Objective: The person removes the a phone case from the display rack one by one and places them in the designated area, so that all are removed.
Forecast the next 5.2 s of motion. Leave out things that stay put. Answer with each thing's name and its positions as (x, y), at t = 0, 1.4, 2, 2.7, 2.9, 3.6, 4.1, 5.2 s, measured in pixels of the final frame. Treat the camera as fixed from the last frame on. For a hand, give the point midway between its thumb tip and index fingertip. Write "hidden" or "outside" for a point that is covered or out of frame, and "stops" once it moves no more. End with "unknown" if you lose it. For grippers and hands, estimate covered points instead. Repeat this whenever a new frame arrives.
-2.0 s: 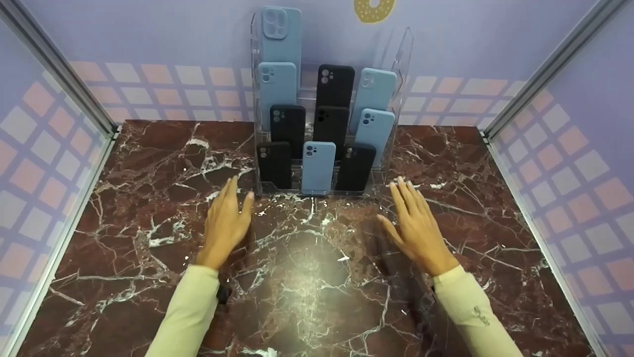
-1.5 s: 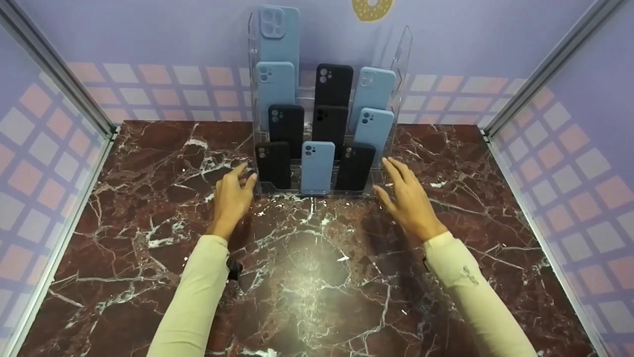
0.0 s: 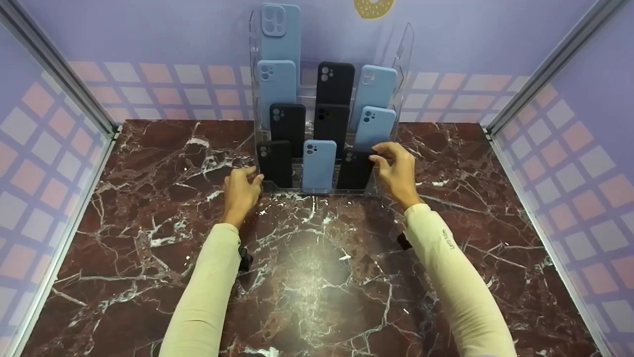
black phone case: (356, 170) (331, 205) (310, 226) (300, 233) stops
right hand: (369, 149) (342, 176) (318, 192) (308, 199) (307, 199) (307, 201) (310, 199) (333, 146)

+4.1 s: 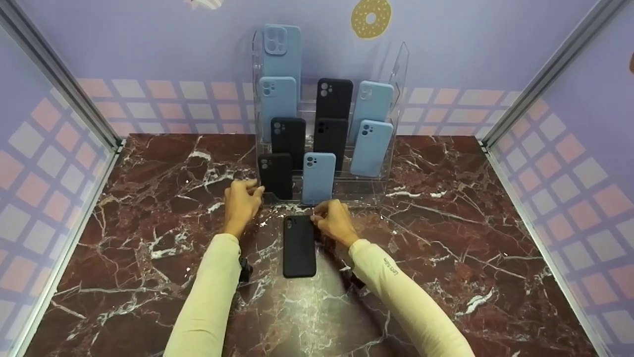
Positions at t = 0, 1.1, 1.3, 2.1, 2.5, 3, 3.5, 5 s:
light blue phone case: (319, 178) (319, 178) (317, 179) (317, 181) (318, 181) (324, 174) (329, 184) (335, 238)
right hand: (310, 210) (332, 158) (331, 154) (329, 156) (331, 158) (338, 151) (343, 159) (343, 204)

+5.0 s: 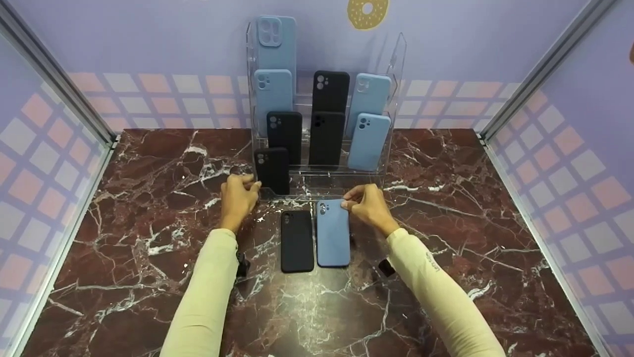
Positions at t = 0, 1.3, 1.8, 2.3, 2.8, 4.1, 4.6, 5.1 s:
black phone case: (272, 172) (272, 172) (272, 172) (272, 172) (272, 172) (273, 174) (275, 173) (284, 162)
right hand: (340, 198) (333, 206) (334, 205) (344, 188) (325, 162) (280, 152) (284, 153) (300, 143)

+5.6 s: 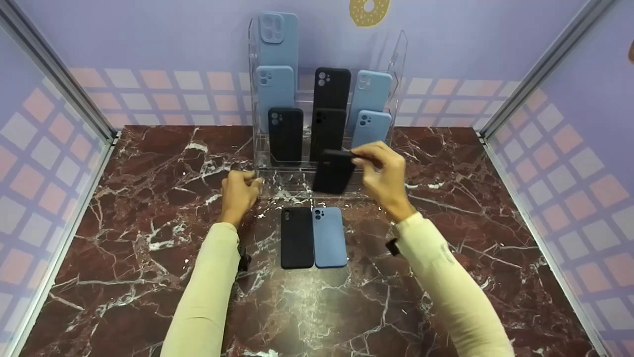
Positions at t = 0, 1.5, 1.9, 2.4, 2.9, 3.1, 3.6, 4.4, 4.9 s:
black phone case: (334, 172) (365, 231) (361, 235) stops
light blue phone case: (371, 130) (371, 130) (371, 130) (371, 130) (371, 130) (371, 130) (371, 130) (368, 140) (368, 144)
right hand: (350, 151) (374, 197) (368, 200) (364, 201) (365, 199) (369, 191) (387, 145) (383, 114) (385, 118)

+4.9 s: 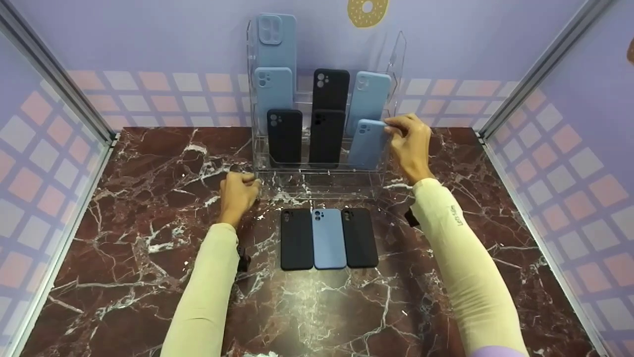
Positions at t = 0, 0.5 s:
light blue phone case: (368, 145) (377, 132)
right hand: (384, 119) (401, 111)

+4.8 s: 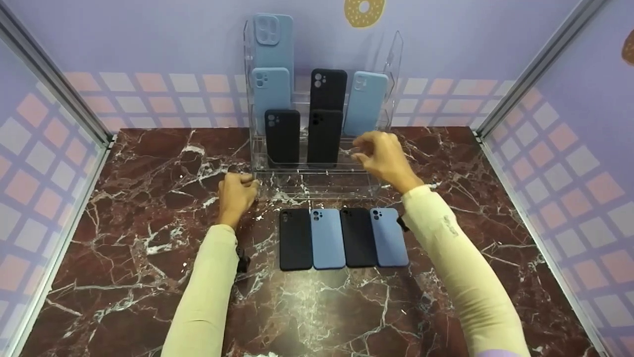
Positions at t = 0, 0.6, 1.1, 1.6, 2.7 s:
black phone case: (324, 137) (324, 137) (324, 139) (325, 141) (340, 148)
right hand: (351, 148) (332, 123) (333, 115) (338, 118) (359, 122)

